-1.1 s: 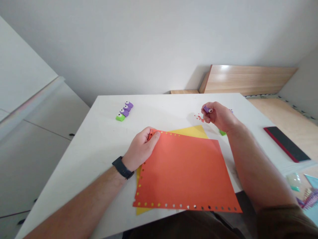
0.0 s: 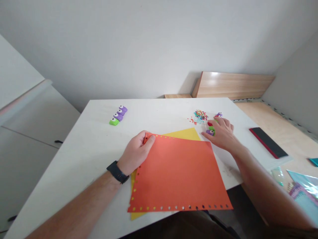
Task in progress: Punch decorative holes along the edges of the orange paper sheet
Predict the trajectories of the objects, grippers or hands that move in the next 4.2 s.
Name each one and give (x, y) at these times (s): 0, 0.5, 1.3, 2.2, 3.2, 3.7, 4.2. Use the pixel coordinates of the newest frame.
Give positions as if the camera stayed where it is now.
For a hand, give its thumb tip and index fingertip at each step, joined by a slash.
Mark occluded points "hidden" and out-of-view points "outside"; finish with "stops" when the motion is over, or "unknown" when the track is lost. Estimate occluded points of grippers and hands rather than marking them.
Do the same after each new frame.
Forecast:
purple craft punch: (208, 132) (211, 122) hidden (216, 117) stops
green craft punch: (212, 131) (217, 122) (218, 115) (222, 121) stops
red craft punch: (210, 123) (210, 120) (213, 114) stops
right hand: (205, 132)/(208, 123) (208, 123)/(217, 111) (212, 114)/(219, 109) (216, 108)/(220, 108) (211, 102)/(212, 107) (209, 102)/(209, 109) (206, 103)/(206, 107)

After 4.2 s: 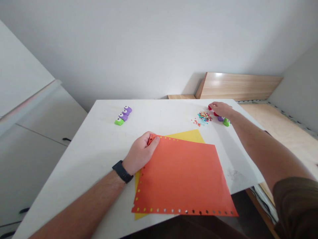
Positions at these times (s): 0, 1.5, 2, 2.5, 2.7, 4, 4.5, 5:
green craft punch: (227, 123) (227, 123) (227, 123) (227, 123) (227, 123) (226, 121) (224, 115) (221, 111)
green craft punch: hidden (221, 115) (221, 115) (221, 115) (221, 115) (221, 115) (219, 112) (217, 109)
purple craft punch: hidden (228, 116) (227, 114) (224, 111) (223, 112) (221, 110) (221, 110) hidden
right hand: (210, 104)/(210, 109) (232, 114)/(232, 113) (225, 113)/(227, 114) (222, 111)/(224, 111) (222, 112)/(223, 111) (222, 123)/(232, 112) (217, 118)/(228, 108) (213, 113)/(221, 104)

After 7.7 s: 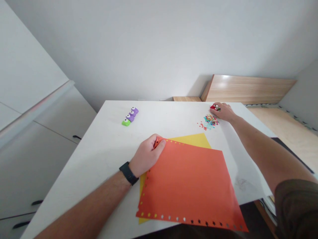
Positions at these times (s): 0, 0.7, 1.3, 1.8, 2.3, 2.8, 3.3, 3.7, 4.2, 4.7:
orange paper sheet: (189, 182) (189, 182) (191, 184) (186, 185) (182, 187) (187, 186) (191, 179) (191, 177) (190, 176) (189, 174)
purple craft punch: (135, 110) (135, 110) (135, 110) (135, 110) (138, 109) (146, 110) (182, 131) (188, 131) (189, 132) (189, 134)

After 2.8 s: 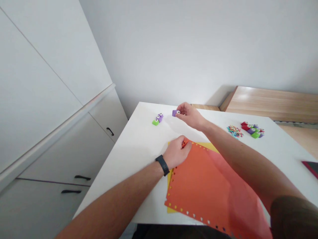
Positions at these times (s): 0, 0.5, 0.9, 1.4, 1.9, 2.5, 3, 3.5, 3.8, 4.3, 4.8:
orange paper sheet: (213, 189) (216, 182) (216, 181) (215, 179) (215, 177) stops
purple craft punch: (176, 113) (210, 135) (216, 136) (217, 137) (216, 139) (213, 146) (211, 147) stops
right hand: (175, 114)/(178, 111) (209, 138)/(207, 132) (215, 139)/(212, 132) (219, 139)/(213, 133) (217, 143)/(210, 136) (215, 149)/(206, 142) (212, 152)/(206, 146) (211, 150)/(204, 143) (210, 151)/(204, 143) (210, 152)/(204, 146) (210, 152)/(204, 147)

